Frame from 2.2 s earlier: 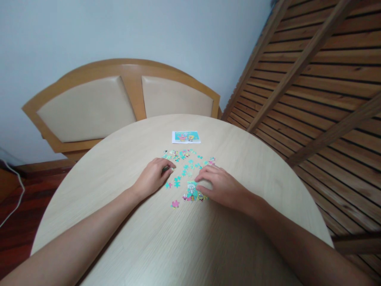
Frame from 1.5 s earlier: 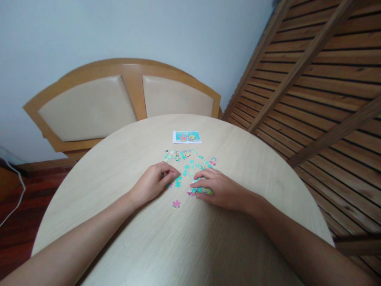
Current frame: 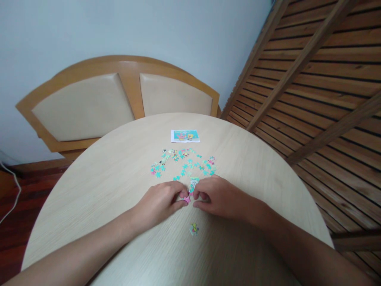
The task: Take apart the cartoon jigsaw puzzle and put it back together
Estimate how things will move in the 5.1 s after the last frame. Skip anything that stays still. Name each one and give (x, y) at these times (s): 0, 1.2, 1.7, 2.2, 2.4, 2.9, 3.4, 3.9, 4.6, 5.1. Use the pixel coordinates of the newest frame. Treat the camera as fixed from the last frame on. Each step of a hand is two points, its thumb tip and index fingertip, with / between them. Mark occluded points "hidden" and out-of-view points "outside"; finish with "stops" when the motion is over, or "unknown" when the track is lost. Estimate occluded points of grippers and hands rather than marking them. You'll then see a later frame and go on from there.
partly assembled cartoon puzzle section: (195, 187) (195, 187) (195, 187) (195, 187) (195, 187) (195, 187) (195, 187) (195, 187) (195, 184) (191, 176)
pink puzzle piece: (186, 199) (187, 196) (187, 195) (187, 196) (188, 196) (186, 202) (185, 205) (173, 204) hidden hidden
left hand: (184, 201)/(186, 200) (185, 198)/(185, 199) (186, 197)/(181, 201) (182, 197)/(180, 196) (183, 199)/(183, 196) (181, 198)/(180, 197) (182, 199)/(180, 189) (176, 201)/(176, 179) (185, 207)/(197, 197) (185, 202)/(193, 187)
right hand: (194, 204)/(197, 201) (194, 201)/(191, 196) (194, 201)/(192, 195) (194, 201)/(191, 195) (193, 199)/(190, 194) (189, 205)/(192, 204) (197, 186)/(199, 189) (210, 162)/(213, 163) stops

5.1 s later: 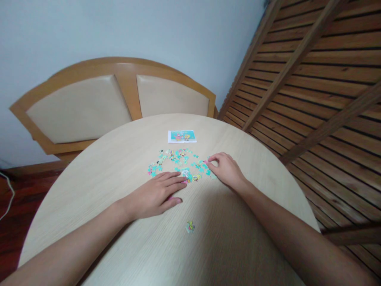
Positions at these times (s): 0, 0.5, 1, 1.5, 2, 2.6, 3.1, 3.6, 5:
pink patterned puzzle piece: (207, 162) (207, 162) (208, 157) (206, 159) (192, 171) (187, 184) stops
left hand: (182, 201)/(190, 187) (183, 206)/(192, 189) (179, 199)/(186, 178) (179, 199)/(185, 177) (180, 185)/(185, 174) (176, 189)/(188, 183) (176, 190)/(188, 184) (177, 191)/(188, 183) (177, 197)/(174, 195)
right hand: (208, 162)/(208, 162) (208, 162)/(209, 162) (208, 157)/(207, 160) (202, 159)/(203, 162) (191, 173)/(192, 172) (186, 186)/(185, 186) (188, 191)/(186, 187) (188, 189)/(185, 187) (191, 186)/(187, 184)

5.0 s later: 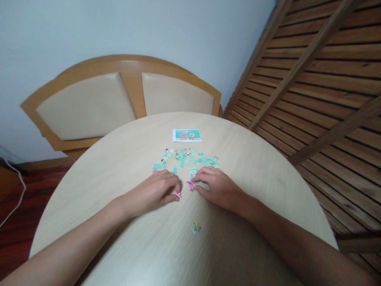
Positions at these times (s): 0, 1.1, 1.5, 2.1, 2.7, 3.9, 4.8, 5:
pink puzzle piece: (177, 194) (187, 187) stops
yellow-green puzzle piece: (196, 227) (196, 227) (196, 227) (191, 221) (190, 211) (194, 194) (189, 193) (189, 193)
left hand: (181, 197)/(178, 195) (190, 190)/(187, 189) (182, 182)/(185, 175) (184, 187)/(188, 175) stops
right hand: (195, 186)/(191, 184) (193, 188)/(190, 185) (200, 207)/(199, 203) (196, 223)/(191, 220) (193, 216)/(192, 210) (198, 196)/(195, 191) (192, 196)/(190, 193) (192, 197)/(189, 190)

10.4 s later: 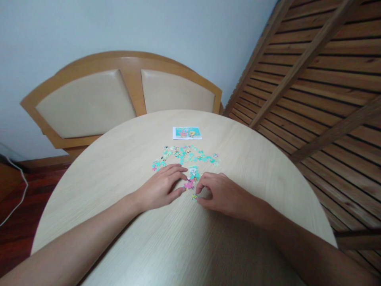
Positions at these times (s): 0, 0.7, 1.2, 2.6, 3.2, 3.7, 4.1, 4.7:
yellow-green puzzle piece: (195, 197) (195, 195) (193, 191) hidden (191, 195) (191, 196) (191, 196) (186, 193)
left hand: (185, 189)/(189, 182) (184, 187)/(190, 180) (184, 188)/(193, 184) (187, 205)/(196, 195) (187, 203)/(194, 199) (190, 207)/(201, 190) (189, 209)/(199, 192) (189, 200)/(196, 189)
right hand: (200, 199)/(197, 194) (199, 197)/(196, 193) (196, 193)/(193, 187) (202, 165)/(198, 156) (207, 165)/(203, 161) (202, 163)/(197, 159) (190, 151)/(189, 150) (190, 154)/(189, 151)

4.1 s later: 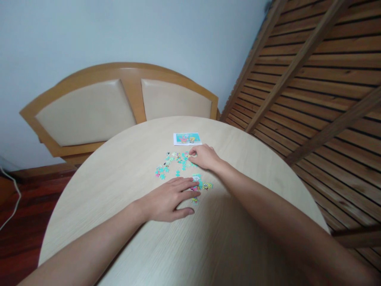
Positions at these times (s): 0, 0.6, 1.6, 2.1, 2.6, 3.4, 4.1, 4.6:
partly assembled cartoon puzzle section: (198, 184) (195, 183) (192, 181) (192, 182) (191, 182) stops
yellow and brown puzzle piece: (190, 155) (190, 155) (200, 174) (202, 186) stops
left hand: (193, 214)/(202, 196) (192, 205)/(198, 193) (191, 203)/(197, 191) (190, 203)/(198, 190) (190, 204)/(198, 190) (191, 204)/(198, 190) (157, 174)/(155, 172) (158, 178)/(157, 177)
right hand: (190, 157)/(189, 155) (190, 159)/(189, 156) (201, 174)/(199, 175) (205, 185)/(201, 187) (203, 186)/(200, 186) (201, 191)/(199, 192) (204, 187)/(200, 186) (203, 188)/(200, 187)

